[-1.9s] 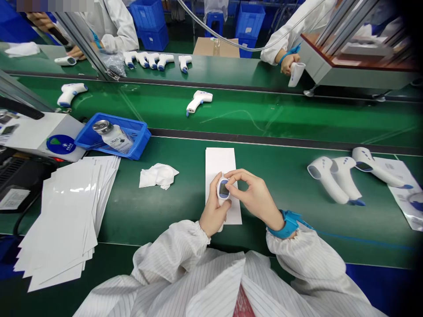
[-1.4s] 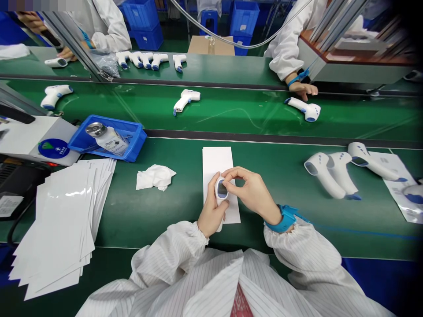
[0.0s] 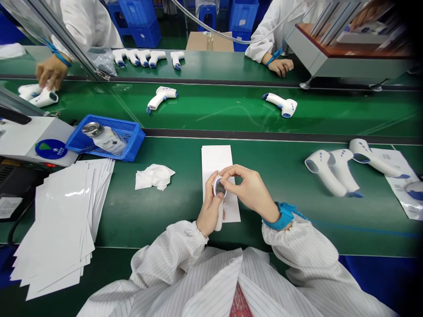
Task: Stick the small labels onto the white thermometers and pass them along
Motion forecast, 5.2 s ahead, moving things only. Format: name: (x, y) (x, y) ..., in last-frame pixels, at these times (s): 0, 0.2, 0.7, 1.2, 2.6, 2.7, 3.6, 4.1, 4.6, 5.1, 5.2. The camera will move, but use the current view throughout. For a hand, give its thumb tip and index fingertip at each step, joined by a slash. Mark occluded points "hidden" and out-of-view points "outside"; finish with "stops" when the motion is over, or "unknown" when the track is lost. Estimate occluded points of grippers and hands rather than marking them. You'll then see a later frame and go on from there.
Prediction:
white and blue thermometer: (219, 195) (218, 197) (219, 197) (219, 197) (219, 197) (219, 197) (214, 183) (236, 118) (228, 105) stops
white and blue thermometer: (282, 104) (282, 104) (282, 104) (282, 104) (282, 104) (282, 104) (282, 104) (282, 104) (191, 76) hidden hidden
blank glossy white backing sheet: (217, 168) (217, 168) (217, 168) (217, 168) (217, 168) (217, 168) (217, 168) (217, 168) (217, 168) (217, 168) (222, 185)
left hand: (221, 191)/(213, 173) (224, 204)/(214, 173) (227, 211)/(215, 172) (225, 209)/(213, 172) (224, 193)/(214, 173) (223, 193)/(214, 173) (223, 195)/(203, 157) (208, 169)/(207, 155) (190, 172)/(191, 166) unknown
right hand: (224, 181)/(224, 184) (225, 188)/(225, 190) (223, 184)/(223, 187) (224, 180)/(223, 184) (223, 179)/(223, 182) (223, 178)/(222, 181) (226, 169)/(222, 165) (230, 131)/(237, 123) (196, 97)/(200, 94) (209, 166)/(217, 141) (215, 169)/(226, 146)

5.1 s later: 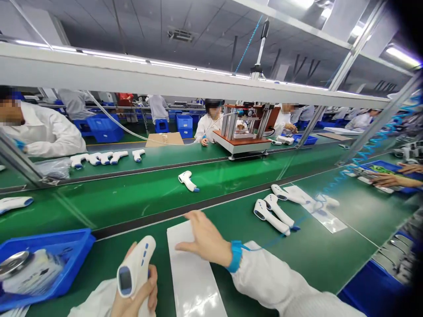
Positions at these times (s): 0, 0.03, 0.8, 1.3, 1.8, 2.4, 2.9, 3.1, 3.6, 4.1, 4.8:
white and blue thermometer: (136, 263) (133, 277) hidden hidden (172, 291) (173, 274) (172, 278) (173, 278) stops
blank glossy white backing sheet: (193, 275) (193, 274) outside outside stops
right hand: (176, 255)/(180, 223) (183, 255)/(189, 224) outside unknown

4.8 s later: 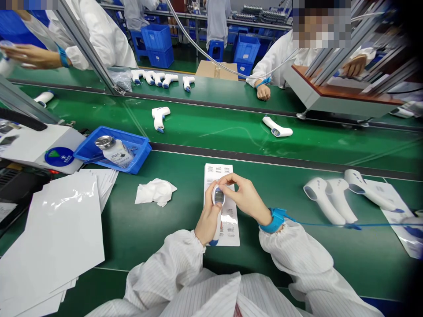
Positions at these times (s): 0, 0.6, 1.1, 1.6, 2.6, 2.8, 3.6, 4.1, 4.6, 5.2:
white and blue thermometer: (218, 208) (219, 209) (221, 211) (217, 210) (214, 211) (216, 212) (254, 119) (248, 114) stops
white and blue thermometer: (277, 129) (277, 129) (277, 129) (277, 129) (277, 129) (277, 129) (277, 129) (197, 128) (220, 204) (220, 194)
left hand: (219, 201)/(212, 182) (217, 191)/(216, 180) (223, 198)/(216, 181) (220, 203)/(214, 180) (225, 212)/(214, 181) (228, 212)/(214, 180) (209, 203)/(212, 185) (183, 183)/(168, 159) (220, 193)/(201, 176) (224, 189)/(210, 172)
right hand: (220, 186)/(219, 187) (219, 201)/(215, 185) (223, 193)/(227, 194) (220, 186)/(220, 188) (219, 190)/(211, 184) (215, 202)/(214, 181) (239, 132)/(246, 125) (211, 145)/(205, 137) (230, 181)/(228, 177) (228, 182)/(228, 185)

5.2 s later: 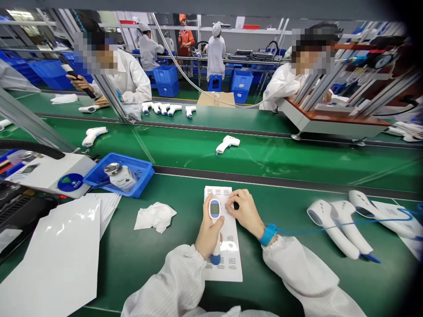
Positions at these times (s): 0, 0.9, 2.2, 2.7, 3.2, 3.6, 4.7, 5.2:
white and blue thermometer: (215, 224) (215, 223) (214, 225) (214, 224) (214, 223) (216, 224) (216, 226) (204, 212)
right hand: (229, 206)/(228, 209) (219, 204)/(221, 206) (219, 203)/(220, 204) (219, 202)/(220, 204) (215, 210)/(214, 199) (217, 200)/(215, 201) (216, 216)/(212, 200) (217, 209)/(214, 209)

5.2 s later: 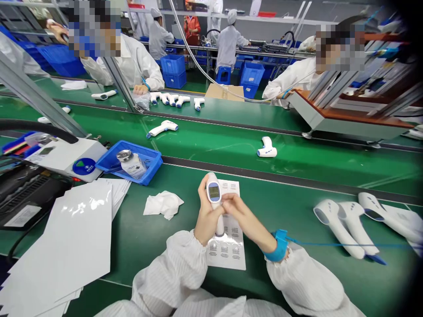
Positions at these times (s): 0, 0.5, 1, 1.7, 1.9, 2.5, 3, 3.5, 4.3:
white and blue thermometer: (215, 201) (220, 137) stops
white and blue thermometer: (267, 149) (262, 145) (250, 162) (219, 206) (221, 204) stops
left hand: (226, 205)/(208, 176) (214, 198)/(215, 188) (202, 196)/(201, 186) (227, 203)/(212, 184) (229, 203)/(215, 184) (230, 206)/(218, 185) (230, 209)/(220, 184) (230, 207)/(220, 184) (227, 206)/(219, 185)
right hand: (226, 199)/(222, 200) (235, 147)/(245, 143) unknown

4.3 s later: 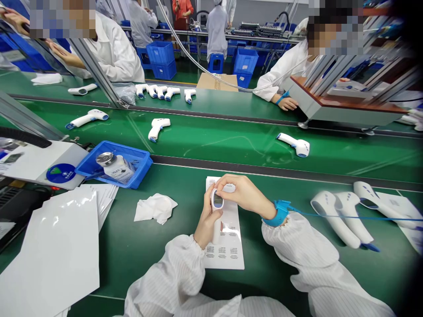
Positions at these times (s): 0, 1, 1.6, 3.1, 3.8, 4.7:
white and blue thermometer: (217, 210) (216, 210) (216, 209) (215, 202) (239, 137) (191, 127)
white and blue thermometer: (295, 144) (295, 144) (295, 144) (295, 144) (295, 144) (213, 214)
left hand: (222, 207)/(214, 185) (218, 204)/(213, 185) (214, 193)/(215, 186) (226, 217)/(209, 181) (201, 205)/(199, 191) (225, 205)/(212, 183)
right hand: (219, 191)/(218, 195) (221, 192)/(219, 195) (223, 184)/(223, 188) (209, 215)/(208, 188) (237, 142)/(247, 136) (225, 192)/(221, 193)

